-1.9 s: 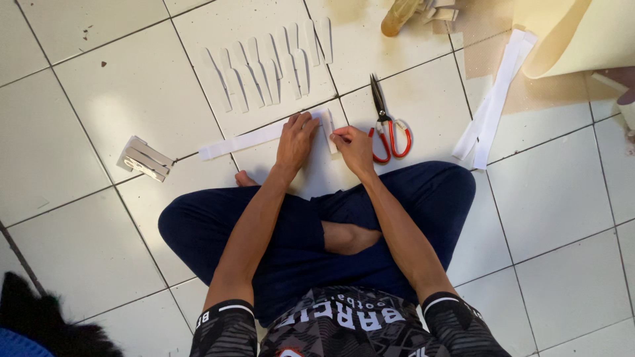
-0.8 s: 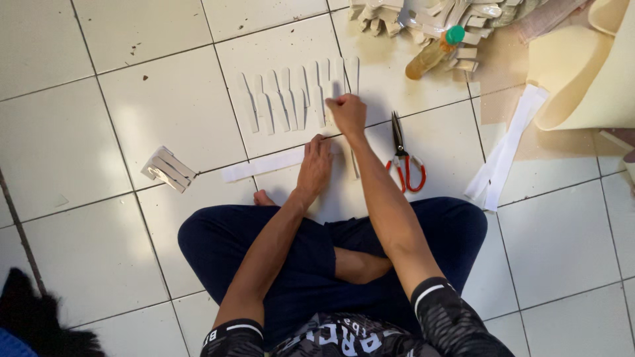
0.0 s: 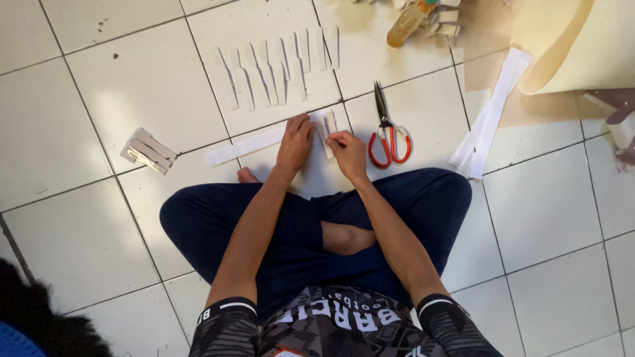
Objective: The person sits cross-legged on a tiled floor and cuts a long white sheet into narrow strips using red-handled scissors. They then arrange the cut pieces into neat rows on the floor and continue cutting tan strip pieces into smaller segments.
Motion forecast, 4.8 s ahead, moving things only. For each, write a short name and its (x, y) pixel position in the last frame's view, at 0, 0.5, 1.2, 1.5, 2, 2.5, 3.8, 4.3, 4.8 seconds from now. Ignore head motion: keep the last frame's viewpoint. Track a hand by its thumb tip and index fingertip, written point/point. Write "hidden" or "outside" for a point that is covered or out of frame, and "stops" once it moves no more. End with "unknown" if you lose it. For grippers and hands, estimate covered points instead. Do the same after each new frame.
small tan strip: (281, 84) (281, 84) (281, 84) (284, 83) (348, 81) (358, 132) (321, 137) (323, 138) hidden
right hand: (327, 140)/(330, 137) (327, 138)/(330, 136) (307, 102)/(316, 103) (276, 81)/(289, 67) (341, 79)/(349, 79) (350, 131)/(348, 134) (324, 141)/(328, 139) (325, 141)/(328, 139) (292, 97)/(301, 97)

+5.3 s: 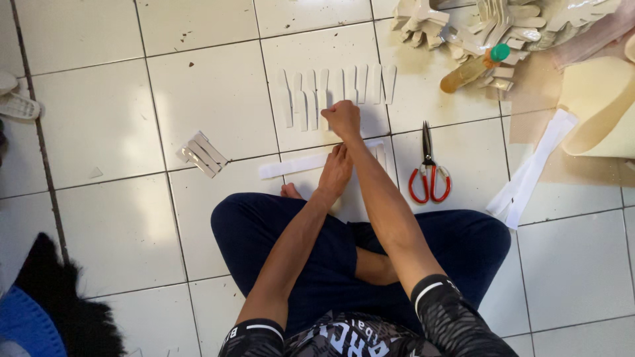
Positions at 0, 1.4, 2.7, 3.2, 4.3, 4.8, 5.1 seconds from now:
small tan strip: (323, 110) (358, 171) (359, 169) hidden hidden (377, 169) (377, 169)
small tan strip: (313, 111) (313, 111) (313, 111) (313, 111) (396, 159) (359, 172) (359, 171)
left hand: (350, 161)/(357, 144) (345, 156)/(345, 152) (343, 160)/(348, 150) (347, 169)/(352, 158) (350, 160)/(351, 143) (341, 170)/(344, 158) (342, 170)/(346, 158)
right hand: (319, 108)/(326, 113) (357, 172)/(359, 169) (358, 171)/(360, 169) (350, 139)/(357, 142) (392, 157)/(395, 153) (357, 168)/(359, 165) (358, 168)/(361, 166)

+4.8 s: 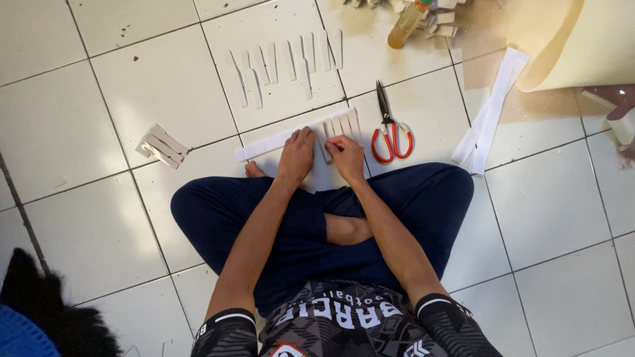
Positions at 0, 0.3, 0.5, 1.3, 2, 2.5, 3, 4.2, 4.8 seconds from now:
long white fabric strip: (293, 136) (294, 135) (294, 136) (296, 137) (305, 138) (305, 135) (302, 133) (307, 136) (315, 137)
small tan strip: (254, 89) (254, 89) (254, 89) (254, 89) (260, 86) (360, 115) (322, 143) hidden hidden
small tan strip: (239, 87) (239, 87) (239, 87) (239, 87) (239, 87) (239, 87) (239, 87) (239, 87) (265, 97)
left hand: (311, 147)/(313, 134) (312, 146)/(315, 134) (313, 147)/(315, 134) (316, 150)/(322, 130) (332, 153)/(333, 129) (320, 147)/(324, 130) (311, 142)/(313, 131) (326, 147)/(327, 127) (330, 143)/(331, 129)
right hand: (326, 142)/(328, 138) (327, 142)/(330, 139) (327, 143)/(330, 140) (329, 141)/(334, 144) (256, 92)/(267, 94) (360, 115)/(366, 110) (326, 143)/(329, 139) (279, 109)/(288, 107) (256, 91)/(266, 91)

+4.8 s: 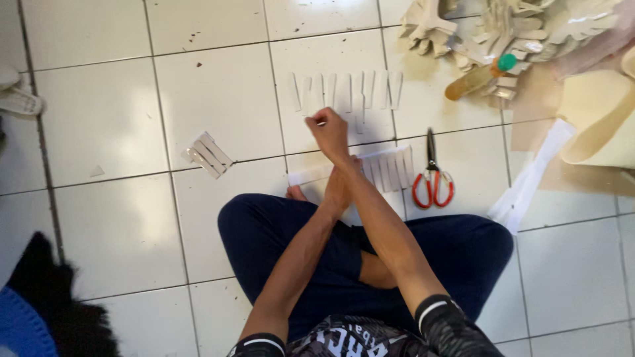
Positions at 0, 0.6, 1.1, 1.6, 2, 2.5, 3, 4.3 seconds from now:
long white fabric strip: (348, 165) (337, 154) (336, 156) (337, 157) (337, 157) (338, 161) (343, 158) (345, 156)
small tan strip: (316, 123) (392, 173) (355, 178) (354, 177) (356, 178) (386, 167) stops
small tan strip: (360, 114) (360, 114) (360, 114) (360, 114) (360, 114) (359, 113) (402, 146) (356, 176)
left hand: (363, 173)/(365, 160) (340, 159)/(344, 142) (336, 172)/(341, 158) (337, 174)/(342, 162) (336, 175)/(343, 159) (340, 179)/(349, 161) (338, 166)/(339, 152) (334, 175)/(346, 158)
right hand: (304, 114)/(313, 114) (385, 173)/(388, 169) (354, 175)/(356, 170) (353, 175)/(355, 171) (352, 175)/(355, 172) (343, 107)/(359, 103) (390, 150)/(393, 149) (351, 174)/(351, 173)

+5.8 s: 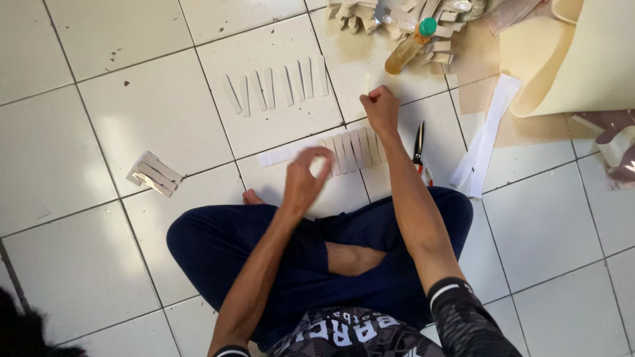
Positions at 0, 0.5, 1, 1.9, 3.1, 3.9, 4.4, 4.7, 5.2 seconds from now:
small tan strip: (370, 91) (337, 137) (324, 159) (316, 162) (324, 162) stops
small tan strip: (321, 75) (321, 75) (321, 75) (321, 75) (351, 99) (317, 165) stops
left hand: (332, 158)/(329, 152) outside (302, 160)/(305, 145) (302, 167)/(306, 151) (305, 160)/(304, 146) (304, 162)/(305, 149) (304, 163)/(306, 151) (303, 163)/(306, 148) (309, 167)/(313, 148)
right hand: (357, 91)/(367, 92) (335, 141)/(343, 132) (325, 158)/(326, 153) (320, 161)/(322, 158) (342, 96)/(353, 99) (320, 163)/(321, 160) (320, 164)/(321, 160) (320, 163)/(322, 160) (314, 119)/(322, 121)

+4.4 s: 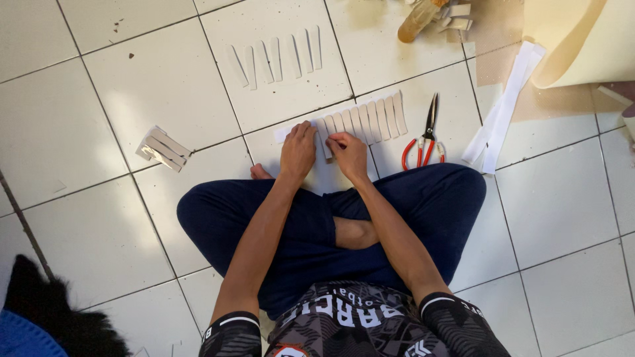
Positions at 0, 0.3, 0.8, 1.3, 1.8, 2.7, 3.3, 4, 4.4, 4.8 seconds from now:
long white fabric strip: (337, 116) (337, 117) (339, 118) (345, 117) (344, 118) (343, 116) (344, 117) (352, 121) (354, 117) (353, 114)
small tan strip: (316, 48) (316, 48) (316, 48) (334, 54) (365, 101) (323, 144) (323, 145) (332, 143) stops
small tan strip: (305, 51) (305, 51) (305, 51) (305, 51) (305, 51) (305, 51) (305, 51) (306, 53) (365, 77) (339, 133)
left hand: (312, 140)/(314, 128) (311, 140)/(314, 125) (317, 144)/(321, 124) (317, 143)/(318, 121) (315, 131)/(314, 118) (310, 143)/(314, 131) (310, 142)/(313, 131) (319, 155)/(326, 130) (313, 135)/(312, 117) (310, 149)/(312, 132)
right hand: (328, 141)/(330, 138) (328, 140)/(330, 137) (323, 93)/(330, 95) (330, 56)/(340, 54) (358, 88)/(367, 89) (327, 146)/(328, 142) (327, 147)/(329, 143) (297, 49)/(312, 34) (349, 81)/(362, 81) (340, 137)/(342, 133)

